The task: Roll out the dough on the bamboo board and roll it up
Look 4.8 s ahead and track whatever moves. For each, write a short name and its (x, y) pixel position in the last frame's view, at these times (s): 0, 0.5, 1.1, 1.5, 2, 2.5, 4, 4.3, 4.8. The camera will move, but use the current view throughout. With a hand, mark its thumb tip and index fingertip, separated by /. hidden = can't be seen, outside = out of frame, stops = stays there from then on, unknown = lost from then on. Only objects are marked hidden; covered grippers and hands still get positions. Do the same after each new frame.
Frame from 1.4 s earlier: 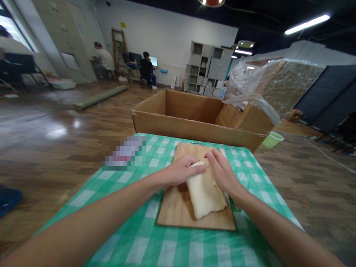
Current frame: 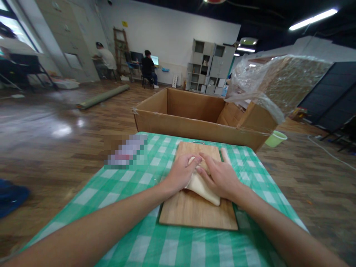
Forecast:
pale folded dough: (201, 186) (200, 184) (203, 183) (200, 183) (200, 183) (200, 172) (204, 190) stops
left hand: (201, 156)/(203, 163) (202, 157)/(202, 166) (208, 165)/(205, 165) (207, 163)/(204, 167) (206, 172)/(204, 170) (204, 160)/(202, 166) (205, 167)/(204, 168) (205, 172)/(200, 172) (206, 171)/(201, 171)
right hand: (199, 169)/(199, 160) (199, 168)/(202, 169) (204, 161)/(210, 174) (204, 162)/(210, 173) (205, 160)/(207, 173) (216, 148)/(208, 162) (204, 158)/(204, 170) stops

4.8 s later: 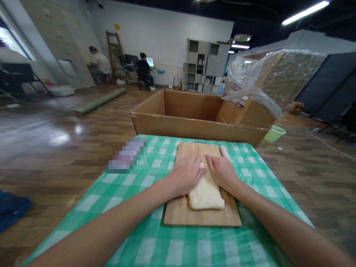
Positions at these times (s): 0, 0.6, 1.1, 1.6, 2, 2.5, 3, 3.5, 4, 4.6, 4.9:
pale folded dough: (206, 189) (208, 192) (206, 182) (207, 187) (212, 192) (215, 184) (211, 181) (210, 181) (212, 183) (214, 186) (214, 182)
wooden rolling pin: (225, 153) (225, 153) (225, 153) (225, 153) (225, 153) (225, 153) (235, 174) (231, 159) (227, 162) (222, 163) (221, 161)
left hand: (207, 170)/(203, 169) (209, 173)/(205, 173) (199, 160)/(201, 162) (202, 170)/(200, 173) (216, 184)/(211, 162) (226, 198)/(218, 166) (219, 186)/(210, 162) (214, 179)/(208, 160) (214, 180)/(207, 163) (226, 202)/(214, 168) (226, 193)/(211, 164)
right hand: (206, 156)/(208, 169) (207, 156)/(210, 167) (211, 151)/(210, 164) (201, 165)/(196, 156) (203, 159)/(196, 153) (219, 143)/(215, 145) (227, 166)/(239, 173) (223, 165)/(227, 168) (221, 171)/(225, 174) (214, 169)/(224, 176) (212, 166)/(220, 172)

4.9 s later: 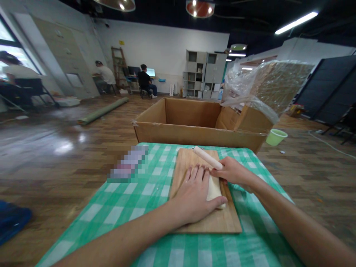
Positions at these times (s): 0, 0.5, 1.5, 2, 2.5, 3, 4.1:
pale folded dough: (214, 189) (206, 189) (200, 177) (204, 176) (206, 176) (205, 186) (200, 177)
wooden rolling pin: (220, 168) (222, 169) (219, 163) (218, 162) (214, 162) (208, 167) (196, 157)
left hand: (226, 199)/(210, 170) (204, 172)/(203, 168) (194, 163)/(197, 160) (209, 181)/(195, 161) (213, 185)/(201, 163) (205, 179)/(204, 171) (192, 156)/(194, 151)
right hand: (212, 173)/(220, 179) (211, 174)/(220, 177) (209, 167)/(211, 164) (209, 165)/(210, 164) (207, 165)/(211, 167) (204, 170)/(207, 169) (196, 163)/(198, 158)

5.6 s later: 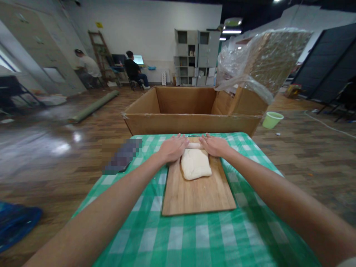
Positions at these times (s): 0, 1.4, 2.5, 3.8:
wooden rolling pin: (194, 146) (193, 154) (195, 164) (199, 177)
left hand: (187, 142)/(188, 140) (182, 155)/(183, 156) (191, 172)/(186, 153) (189, 186)/(190, 176)
right hand: (200, 141)/(201, 140) (208, 168)/(202, 153) (200, 168)/(201, 151) (209, 182)/(208, 172)

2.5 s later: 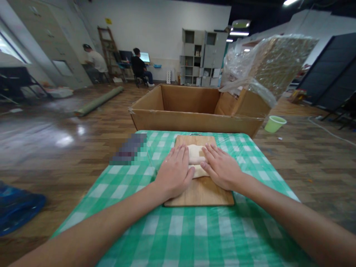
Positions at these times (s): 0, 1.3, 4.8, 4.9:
wooden rolling pin: (196, 160) (200, 173) hidden hidden
left hand: (193, 167)/(189, 150) (190, 180)/(191, 171) (188, 158)/(187, 149) (194, 165)/(194, 151)
right hand: (201, 164)/(203, 149) (209, 177)/(209, 169) (119, 158)/(136, 175) (117, 150)/(132, 171)

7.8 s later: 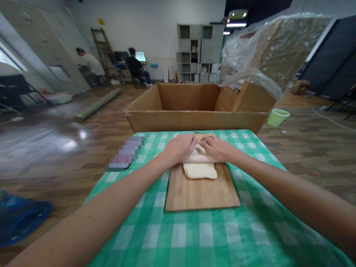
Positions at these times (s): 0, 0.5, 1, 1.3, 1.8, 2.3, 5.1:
wooden rolling pin: (197, 159) (201, 166) (197, 149) (197, 148) (198, 153) (197, 144) (194, 140)
left hand: (196, 140)/(192, 143) (199, 171)/(198, 154) (192, 136)/(188, 134) (193, 135)/(190, 135) (195, 147)/(192, 139) (192, 133)/(190, 134) (188, 130)/(186, 131)
right hand: (202, 149)/(200, 144) (210, 169)/(206, 152) (201, 143)/(201, 141) (202, 143)/(200, 139) (202, 150)/(202, 138) (200, 138)/(197, 134) unknown

